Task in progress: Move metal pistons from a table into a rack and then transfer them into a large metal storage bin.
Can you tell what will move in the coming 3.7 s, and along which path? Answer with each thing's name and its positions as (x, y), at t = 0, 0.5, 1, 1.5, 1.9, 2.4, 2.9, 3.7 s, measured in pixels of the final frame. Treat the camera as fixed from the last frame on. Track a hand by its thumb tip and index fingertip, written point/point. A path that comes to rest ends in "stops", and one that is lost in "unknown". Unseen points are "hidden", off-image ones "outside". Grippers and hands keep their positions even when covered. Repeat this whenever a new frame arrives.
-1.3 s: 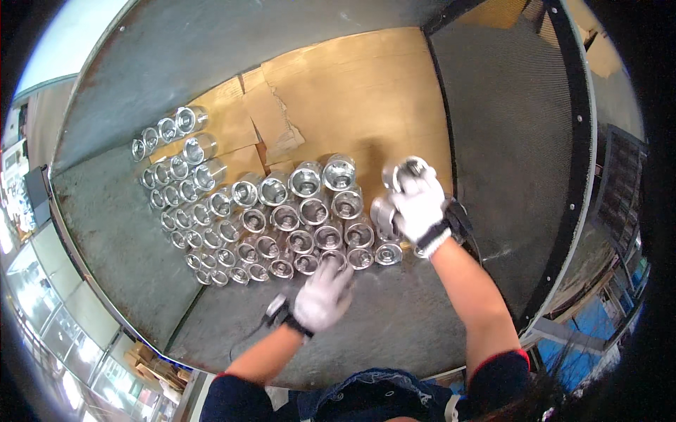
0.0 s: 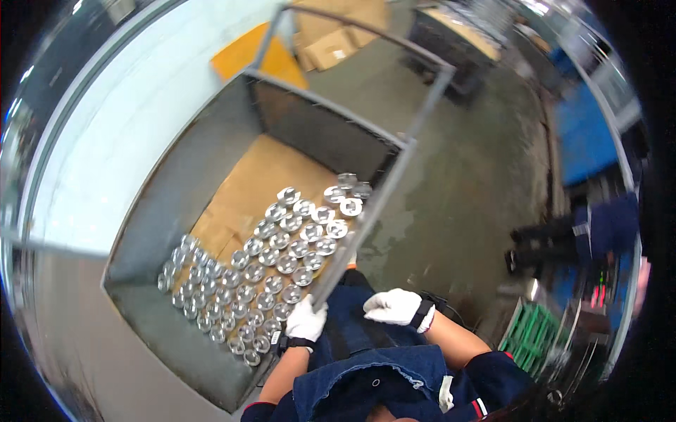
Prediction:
pair of silver metal pistons: hidden (589, 376) (568, 358) (554, 352) (546, 353) (602, 351) (553, 282) (580, 379)
left hand: (325, 306)/(311, 299) (300, 288)/(282, 277) (389, 319)/(390, 299) (366, 334)/(355, 318) (355, 323)/(350, 308) (325, 318)/(296, 300) (310, 316)/(295, 306) (291, 304)/(277, 289)
right hand: (366, 318)/(368, 308) (548, 377)/(553, 364) (565, 356)/(569, 364) (547, 350)/(554, 351) (549, 350)/(548, 356) (599, 361)/(606, 349) (556, 287)/(556, 273) (567, 395)/(574, 383)

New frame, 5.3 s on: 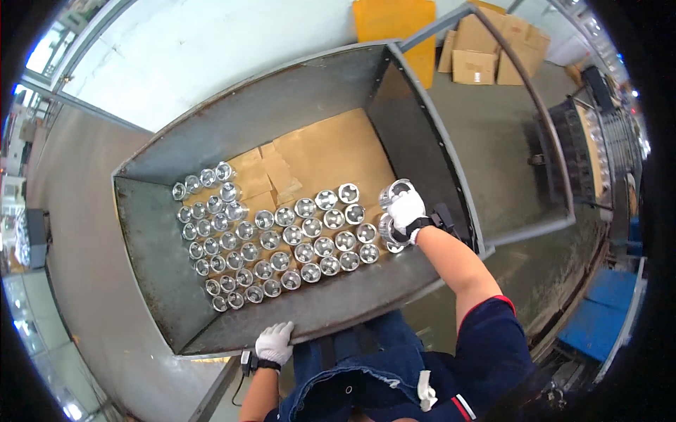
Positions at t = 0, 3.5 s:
left hand: (288, 343)/(290, 324) (521, 330)/(520, 317)
right hand: (392, 211)/(392, 205) outside

